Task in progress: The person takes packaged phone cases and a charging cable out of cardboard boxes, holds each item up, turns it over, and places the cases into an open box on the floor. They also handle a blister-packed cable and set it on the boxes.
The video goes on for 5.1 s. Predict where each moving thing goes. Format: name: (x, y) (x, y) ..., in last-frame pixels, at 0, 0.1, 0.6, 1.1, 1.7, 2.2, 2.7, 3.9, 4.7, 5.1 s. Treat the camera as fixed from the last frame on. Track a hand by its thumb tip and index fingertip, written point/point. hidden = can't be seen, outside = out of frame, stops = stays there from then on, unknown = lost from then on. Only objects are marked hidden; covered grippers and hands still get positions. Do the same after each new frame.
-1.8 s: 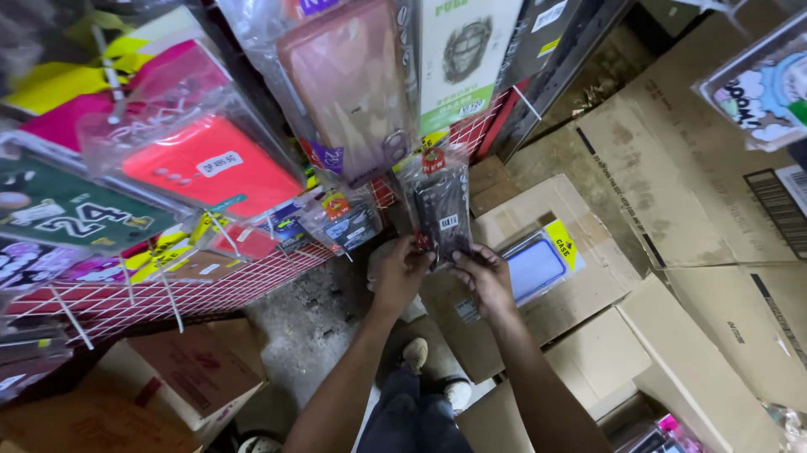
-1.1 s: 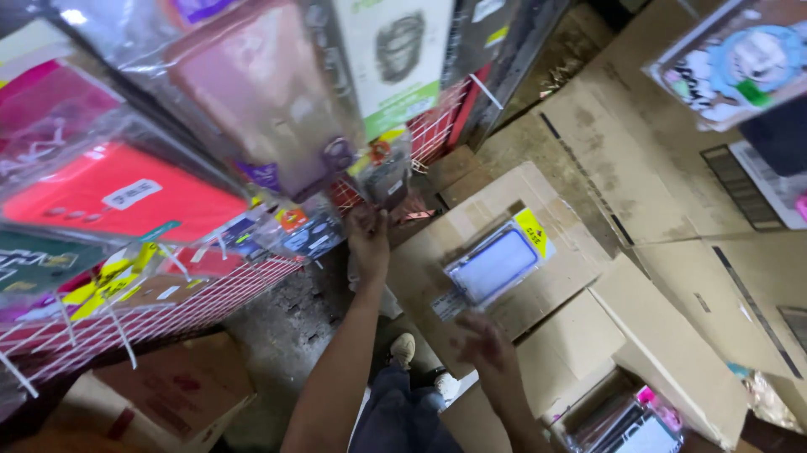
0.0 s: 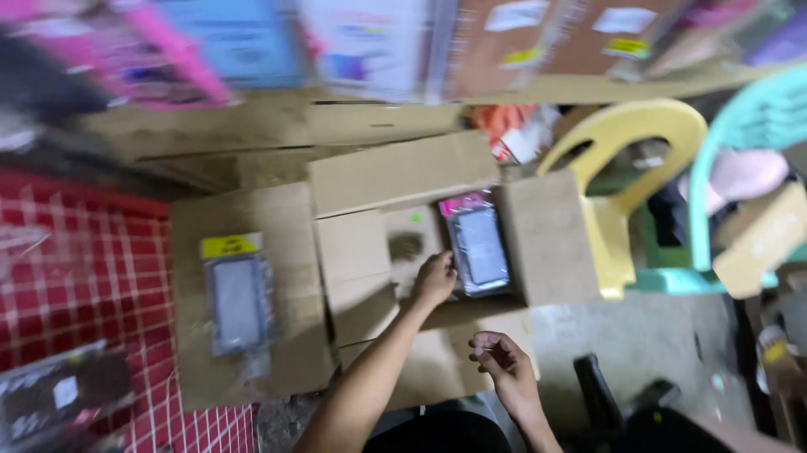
teal phone case in clear bag: (478, 245) (478, 245) (484, 241) (455, 283) (405, 328) (390, 336) (389, 332) (272, 369) (378, 334) (366, 342)
left hand: (453, 269)/(452, 252) (468, 268)/(461, 254) (481, 257)/(464, 249) (442, 300)/(441, 290) (401, 392)/(366, 324) (386, 388)/(342, 336) (387, 386)/(352, 329) (300, 387)/(329, 380) (361, 387)/(344, 352) (351, 399)/(332, 358)
right hand: (480, 351)/(477, 339) (496, 355)/(493, 344) (516, 362)/(512, 347) (472, 357)/(485, 311) (428, 351)/(435, 321) (410, 382)/(421, 330) (404, 380)/(422, 329) (425, 369)/(422, 334) (422, 370)/(406, 354) (401, 380)/(390, 361)

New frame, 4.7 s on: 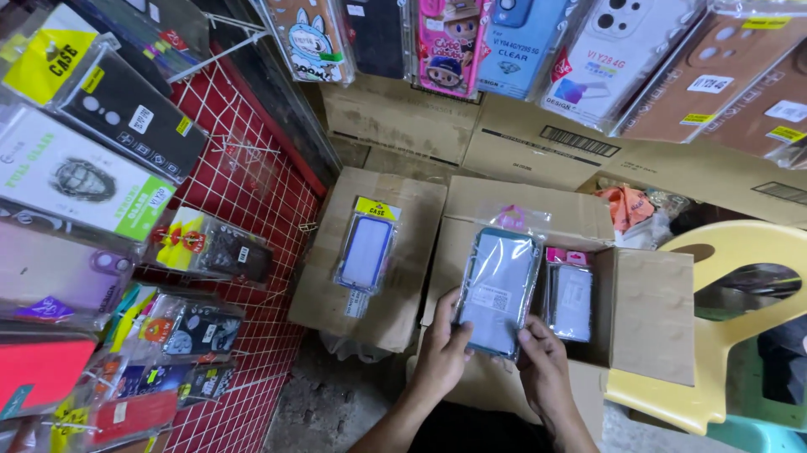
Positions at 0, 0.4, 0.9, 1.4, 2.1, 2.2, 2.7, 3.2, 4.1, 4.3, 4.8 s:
teal phone case in clear bag: (499, 287) (488, 289) (388, 255) (369, 247) stops
silver patterned phone case in clear bag: (571, 301) (571, 301) (571, 301) (571, 301) (571, 301) (571, 301) (573, 297) (561, 292) (518, 282) (508, 285) (484, 290)
left hand: (471, 323)/(465, 293) (462, 328)/(453, 295) (370, 286)/(367, 276) (349, 269)/(343, 258) (519, 295)/(520, 283) (543, 307)/(546, 295) (564, 315)/(554, 305) (552, 303)/(545, 296) (504, 338)/(491, 288) (492, 341)/(479, 291) (474, 349)/(459, 301)
right hand: (524, 331)/(511, 317) (504, 332)/(497, 316) (468, 331)/(460, 310) (497, 355)/(490, 341) (555, 376)/(548, 364) (573, 384)/(564, 370) (611, 408)/(601, 395) (598, 390)/(608, 367) (522, 335)/(527, 324) (515, 341)/(517, 329) (498, 346)/(497, 335)

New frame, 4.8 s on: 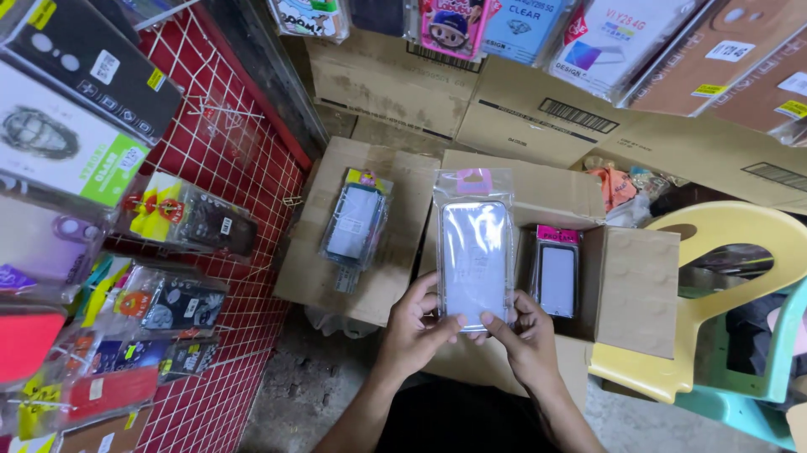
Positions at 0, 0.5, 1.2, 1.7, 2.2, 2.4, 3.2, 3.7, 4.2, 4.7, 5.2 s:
silver patterned phone case in clear bag: (474, 260) (465, 257) (427, 258) (424, 255) (472, 265) (477, 265) (366, 217) (363, 220) (357, 215) stops
left hand: (463, 318)/(449, 271) (436, 295)/(438, 267) (435, 282)/(453, 285) (430, 281)/(450, 284) (439, 290)/(437, 274) (448, 303)/(444, 279) (342, 236)/(340, 224) (337, 233)/(333, 230) (446, 243)/(452, 229) (533, 294)/(529, 278) (545, 288)/(531, 276)
right hand: (485, 316)/(485, 306) (472, 316)/(478, 298) (502, 311)/(491, 294) (501, 308)/(491, 295) (469, 334)/(480, 286) (473, 326)/(484, 286) (484, 316)/(480, 291) (489, 315)/(487, 291) (510, 319)/(507, 300) (566, 355)/(561, 338) (578, 362)/(573, 346)

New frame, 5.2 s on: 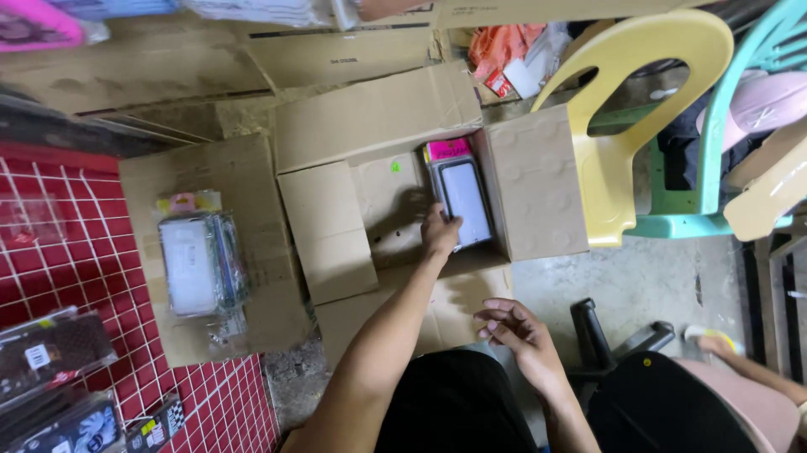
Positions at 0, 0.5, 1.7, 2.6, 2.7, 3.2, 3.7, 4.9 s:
black phone case in pink PRO CAM bag: (460, 198) (391, 258) (261, 377) outside outside outside (185, 406) outside
left hand: (461, 218)/(445, 209) (394, 273)/(385, 253) (292, 323)/(294, 297) (137, 403)/(183, 427) (109, 420)/(170, 448) (189, 385)/(240, 349) (215, 373)/(221, 352) (133, 443)/(116, 435)
right hand: (494, 324)/(487, 304) (437, 307)/(450, 254) (358, 387)/(359, 352) (366, 342)/(355, 327) (367, 340)/(357, 327) (362, 348)/(353, 334) (348, 352)/(322, 349) (181, 407)/(149, 402)

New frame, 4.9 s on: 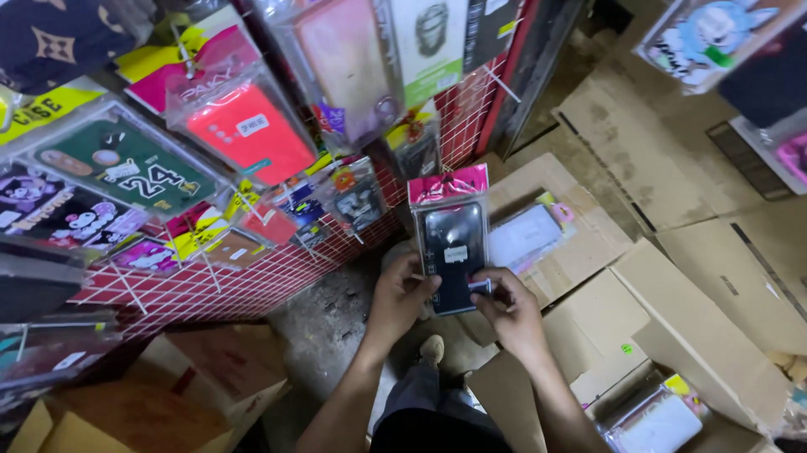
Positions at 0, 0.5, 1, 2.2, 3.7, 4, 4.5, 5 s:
black phone case in pink PRO CAM bag: (453, 247) (435, 194) (432, 169) (414, 163) stops
white sticker-print phone case in clear bag: (656, 423) (656, 423) (656, 423) (656, 423) (645, 408) (641, 403) (628, 399) (617, 388)
left hand: (439, 280)/(436, 264) (430, 227)/(423, 217) (425, 199)/(410, 201) (615, 420)/(623, 408) (633, 433)/(641, 395) (635, 423)/(636, 390) (618, 425)/(622, 389) (614, 415)/(611, 383)
right hand: (473, 300)/(476, 279) (519, 335)/(522, 321) (538, 378)/(540, 359) outside outside/(641, 436) outside/(643, 433) (600, 441)/(622, 434) (594, 427)/(612, 419)

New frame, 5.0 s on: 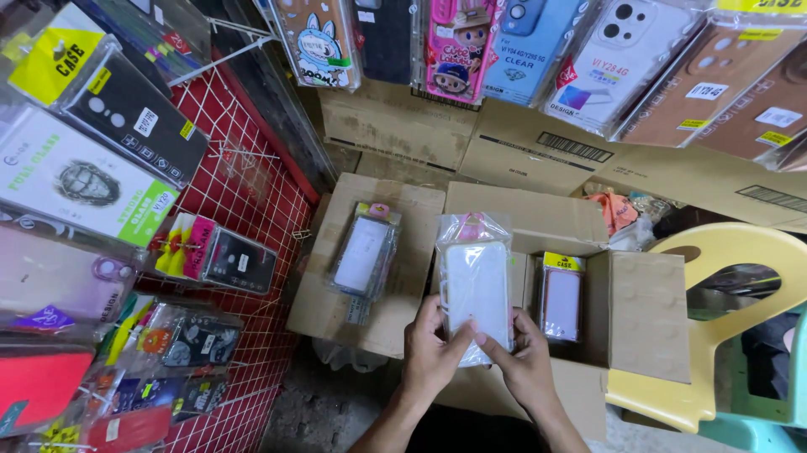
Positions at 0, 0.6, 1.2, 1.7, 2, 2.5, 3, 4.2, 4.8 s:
white sticker-print phone case in clear bag: (477, 296) (471, 257) (464, 275) (457, 280) (456, 278) (379, 263) (250, 282) (228, 257) (228, 257)
left hand: (473, 321)/(459, 300) (475, 315)/(465, 298) (464, 313)/(461, 290) (454, 306)/(446, 290) (452, 307)/(444, 287) (382, 293)/(374, 278) (264, 300)/(258, 300) (271, 282)/(258, 297) (466, 299)/(456, 283)
right hand: (479, 336)/(487, 319) (473, 337)/(474, 312) (493, 331)/(494, 315) (490, 333)/(491, 317) (489, 333)/(491, 317) (484, 320)/(480, 295) (463, 313)/(457, 295) (481, 316)/(478, 301) (528, 336)/(522, 323)

